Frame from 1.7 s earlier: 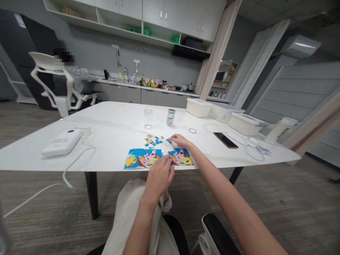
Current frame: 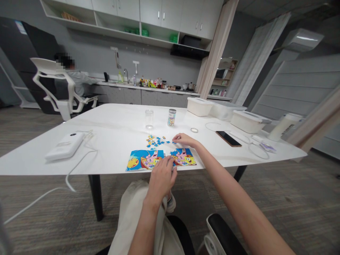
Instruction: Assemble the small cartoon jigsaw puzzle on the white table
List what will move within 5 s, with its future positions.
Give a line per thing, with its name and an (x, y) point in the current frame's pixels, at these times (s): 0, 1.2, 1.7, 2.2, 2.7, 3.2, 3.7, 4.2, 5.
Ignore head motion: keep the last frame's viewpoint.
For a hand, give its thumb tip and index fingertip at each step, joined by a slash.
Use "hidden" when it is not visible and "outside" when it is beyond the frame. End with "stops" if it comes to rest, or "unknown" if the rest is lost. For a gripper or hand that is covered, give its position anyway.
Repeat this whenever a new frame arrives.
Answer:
blue puzzle piece: hidden hidden (164, 143) (161, 144) (161, 143) (174, 147) stops
right hand: (173, 142)/(172, 142) (173, 141)/(171, 140) (165, 144)/(164, 143) (161, 144)/(160, 143) (163, 144)/(163, 144) (174, 146)/(174, 147) stops

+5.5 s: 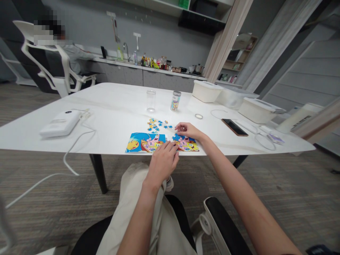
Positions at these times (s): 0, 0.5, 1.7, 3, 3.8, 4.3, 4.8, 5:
blue puzzle piece: (176, 130) (177, 128) (177, 127) (177, 127) (178, 127) (183, 129) hidden hidden
left hand: (178, 153)/(179, 146) (178, 152)/(180, 146) (175, 153)/(179, 146) (184, 149)/(185, 143) stops
right hand: (177, 135)/(176, 131) (183, 128)/(177, 126) (179, 125)/(177, 125) (176, 133)/(176, 134) (180, 126)/(179, 127) (185, 127)/(183, 126) (170, 128)/(168, 126) (171, 127)/(169, 127)

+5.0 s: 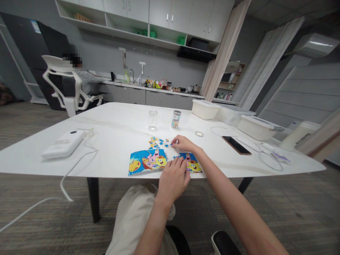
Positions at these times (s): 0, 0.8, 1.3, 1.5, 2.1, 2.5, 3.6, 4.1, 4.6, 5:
blue puzzle piece: (171, 145) (168, 144) (173, 144) (177, 144) (179, 145) (177, 145) (177, 152) stops
right hand: (172, 146)/(171, 145) (169, 148)/(166, 146) (173, 144)/(171, 144) (177, 145)/(175, 143) (180, 145)/(178, 142) (178, 147)/(176, 144) (178, 153)/(176, 152) (178, 154)/(178, 154) stops

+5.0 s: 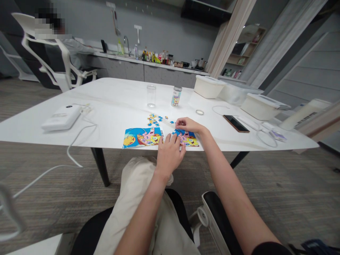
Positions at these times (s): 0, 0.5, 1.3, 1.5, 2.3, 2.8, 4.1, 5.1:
cartoon reference picture sheet: (142, 137) (142, 137) (133, 138) stops
blue puzzle piece: (176, 127) (184, 123) (184, 125) (184, 125) hidden hidden hidden hidden
left hand: (184, 144)/(182, 139) (183, 144)/(182, 139) (170, 141)/(167, 138) (173, 143)/(173, 137) (176, 146)/(179, 140) stops
right hand: (176, 129)/(177, 128) (184, 119)/(180, 120) (188, 121)/(182, 121) (183, 121)/(179, 121) (175, 124)/(172, 122) (168, 123)/(167, 124) (174, 127)/(172, 127) (173, 129)/(172, 129)

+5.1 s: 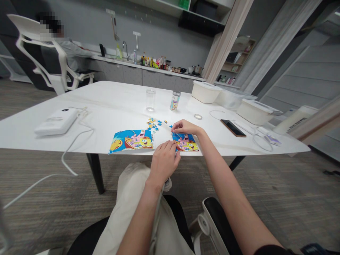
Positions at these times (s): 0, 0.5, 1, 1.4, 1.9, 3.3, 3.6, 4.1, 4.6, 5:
left hand: (178, 151)/(179, 145) (178, 151)/(179, 145) (178, 152)/(180, 145) (178, 152)/(179, 145) (177, 151)/(178, 144) (177, 151)/(178, 146) (177, 151)/(178, 145) (171, 142)/(172, 139) stops
right hand: (173, 134)/(172, 133) (173, 134)/(172, 133) (175, 123)/(173, 124) (179, 121)/(176, 122) (183, 124)/(179, 124) (169, 131)/(168, 128) (168, 133)/(168, 130) (171, 126)/(170, 127) (183, 135)/(175, 137) (184, 137)/(175, 138)

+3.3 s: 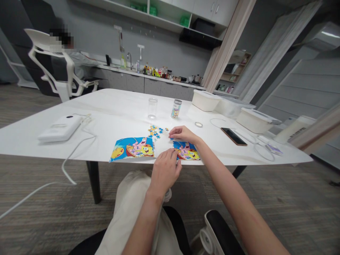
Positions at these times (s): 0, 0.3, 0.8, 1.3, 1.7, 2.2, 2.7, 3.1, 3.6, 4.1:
left hand: (179, 160)/(180, 154) (179, 160)/(179, 154) (172, 150)/(174, 147) (172, 150)/(174, 146) (173, 150)/(175, 146) (172, 149)/(174, 145) (165, 146)/(166, 145) (164, 146)/(166, 145) (165, 146)/(166, 145) (163, 143)/(166, 141)
right hand: (170, 139)/(169, 136) (170, 141)/(169, 138) (172, 134)/(171, 134) (184, 143)/(176, 145) (185, 145)/(176, 146) (186, 144)/(176, 143) (170, 136)/(170, 135) (169, 135)/(168, 133) (169, 136)/(167, 133) (168, 138)/(167, 136)

